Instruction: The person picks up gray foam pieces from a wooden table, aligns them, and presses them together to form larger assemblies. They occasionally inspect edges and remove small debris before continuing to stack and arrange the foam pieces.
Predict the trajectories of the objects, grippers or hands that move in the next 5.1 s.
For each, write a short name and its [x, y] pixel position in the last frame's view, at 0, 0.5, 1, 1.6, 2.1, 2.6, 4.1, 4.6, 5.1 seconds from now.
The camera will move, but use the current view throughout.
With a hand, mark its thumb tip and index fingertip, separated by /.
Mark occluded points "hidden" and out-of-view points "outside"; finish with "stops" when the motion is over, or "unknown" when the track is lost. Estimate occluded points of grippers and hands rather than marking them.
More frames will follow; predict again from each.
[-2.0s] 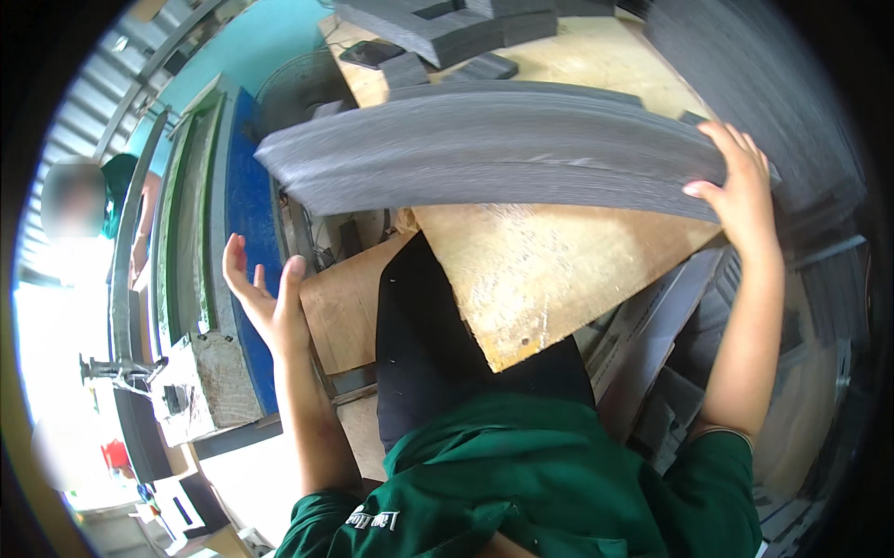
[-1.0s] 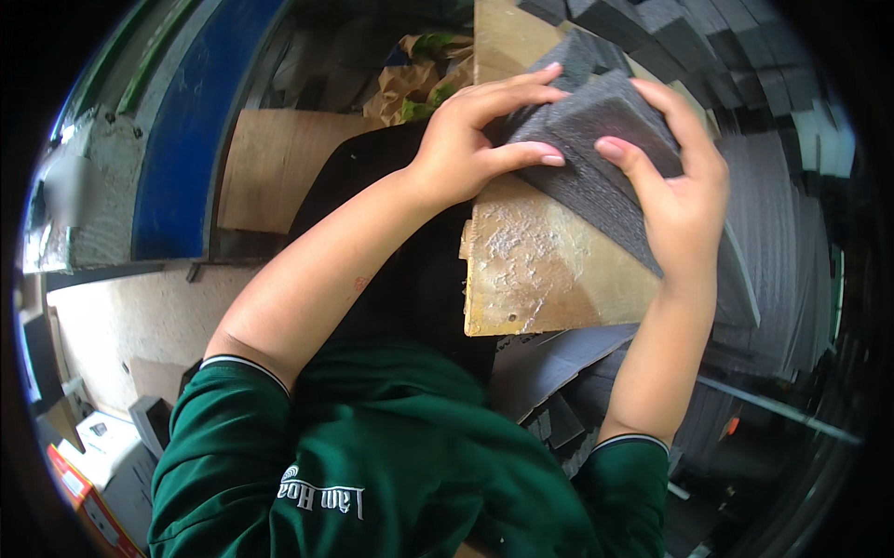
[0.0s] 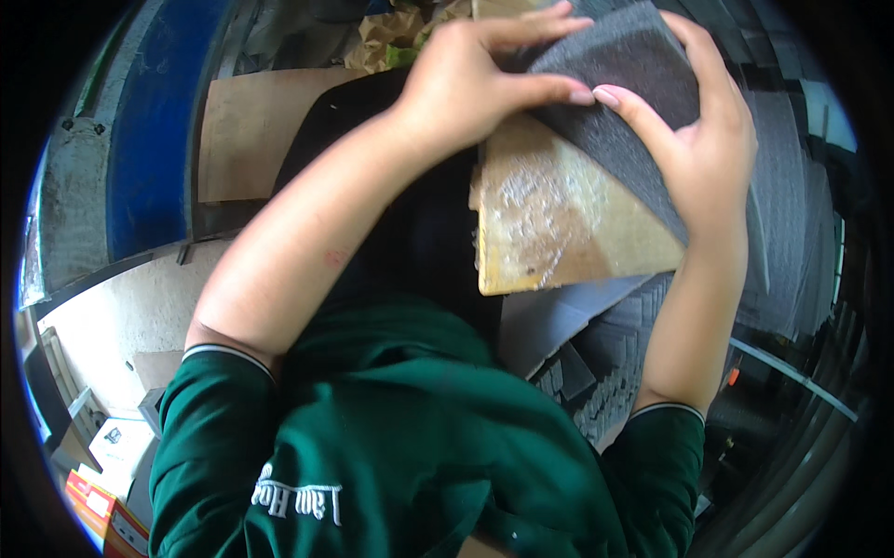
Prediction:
long gray foam assembly: [629, 119] [663, 157] [659, 165] [664, 188] [667, 192] [659, 169] hidden [677, 36] hidden
left hand: [591, 102]/[584, 43] [649, 95]/[684, 6] [637, 143]/[700, 86] [641, 158]/[700, 117] [651, 167]/[701, 137] [647, 160]/[696, 132] [628, 174]/[634, 15] [530, 172]/[540, 141] unknown
right hand: [620, 94]/[659, 30] [679, 182]/[718, 145] [698, 229]/[742, 178] [704, 240]/[755, 193] [720, 283]/[741, 251] [725, 314]/[741, 281] [679, 142]/[652, 107] [656, 157]/[636, 120] unknown

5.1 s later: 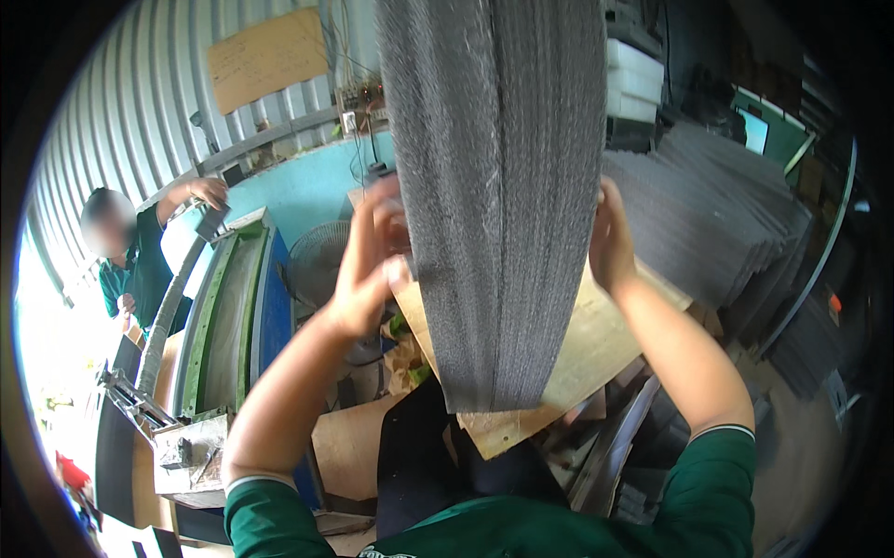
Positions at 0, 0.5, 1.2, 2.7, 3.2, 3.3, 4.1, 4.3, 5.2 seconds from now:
long gray foam assembly: [500, 188] [484, 136] [430, 32] [495, 159] [523, 224] [524, 232] [533, 204] [616, 175] [457, 375]
left hand: [406, 266]/[394, 184] outside unknown
right hand: [608, 190]/[576, 178] outside unknown

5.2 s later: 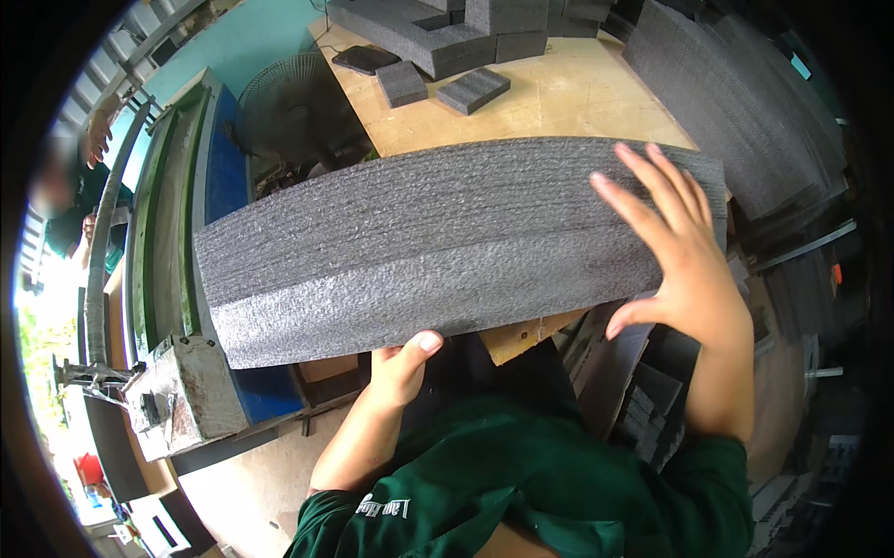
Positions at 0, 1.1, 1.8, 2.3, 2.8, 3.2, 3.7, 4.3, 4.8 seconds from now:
long gray foam assembly: [461, 248] [672, 255] [665, 213] [668, 102] [653, 114] [645, 108] [606, 123] [617, 169] [635, 180]
left hand: [424, 344]/[407, 286] [385, 338]/[438, 224] [578, 340]/[508, 67] [543, 249]/[520, 153] [543, 245]/[530, 155] [535, 241]/[520, 153] [530, 237]/[480, 137] [552, 260]/[544, 232] [568, 263]/[562, 237]
right hand: [611, 332]/[602, 187] [750, 172]/[732, 131] [737, 261]/[827, 185] [575, 263]/[586, 217] [556, 255]/[562, 223] [562, 262]/[566, 224] [565, 244]/[576, 208] [601, 241]/[604, 190] [577, 251]/[585, 218]

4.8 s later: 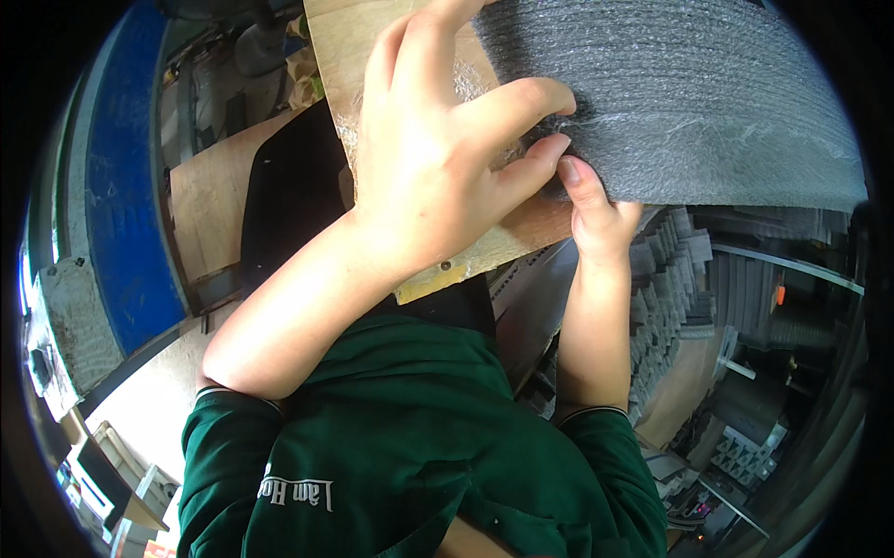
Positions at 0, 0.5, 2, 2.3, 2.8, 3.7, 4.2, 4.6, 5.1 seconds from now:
long gray foam assembly: [677, 109] [665, 100] [693, 76] [683, 58] [674, 49] [684, 35] [697, 30] [699, 23] [723, 35]
left hand: [540, 177]/[542, 138] [502, 141]/[500, 121] [562, 110]/[566, 96] [531, 91]/[532, 82] [501, 97]/[495, 86] [511, 77]/[523, 61] [529, 72]/[527, 25] [560, 84]/[581, 52] outside
right hand: [555, 164]/[581, 124] [521, 161]/[542, 124] [506, 162]/[537, 104] [498, 159]/[531, 102] stops

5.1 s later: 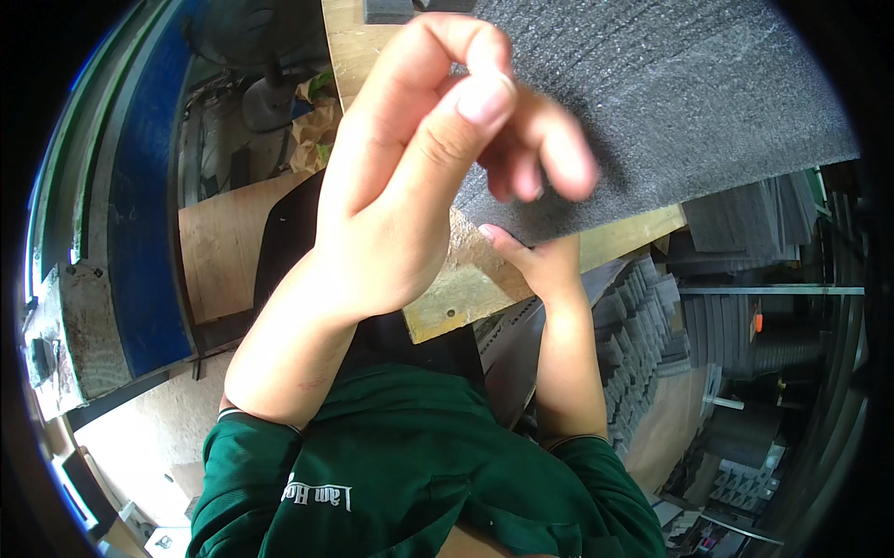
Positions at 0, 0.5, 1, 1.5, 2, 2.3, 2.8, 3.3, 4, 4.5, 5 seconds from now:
long gray foam assembly: [664, 105] [656, 97] [654, 90] [660, 77] [658, 77] [663, 72] [661, 72] [660, 70] [669, 66] [678, 57] [674, 60]
left hand: [499, 99]/[527, 86] [539, 154]/[541, 138] [544, 175]/[535, 140] [510, 150]/[511, 132] [527, 157]/[537, 140] [510, 131]/[506, 109] [539, 156]/[528, 136] [515, 138]/[508, 108] [525, 156]/[499, 141] [559, 139]/[559, 111] [531, 132]/[529, 94]

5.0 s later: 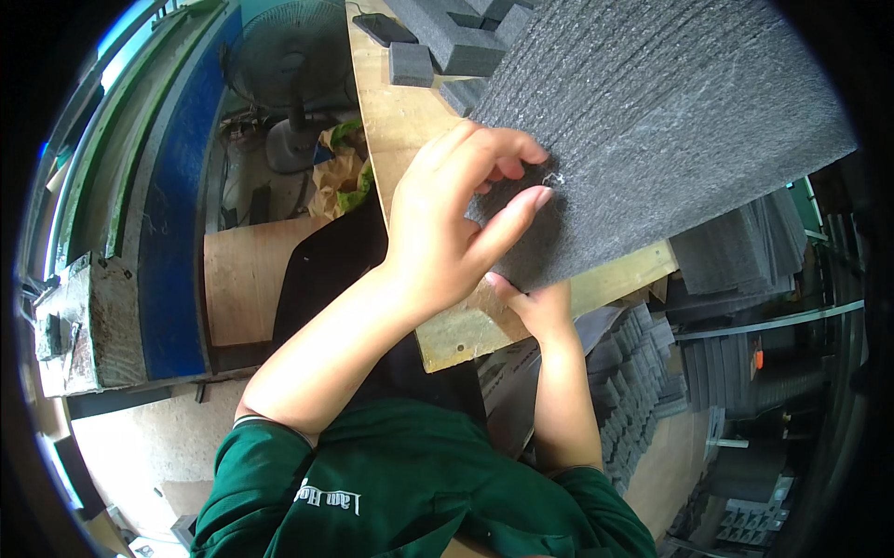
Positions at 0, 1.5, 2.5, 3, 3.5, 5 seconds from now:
left hand: [529, 195]/[528, 165] [528, 192]/[523, 169] [538, 202]/[534, 180] [540, 182]/[532, 170] [551, 190]/[560, 178] [540, 185]/[557, 173]

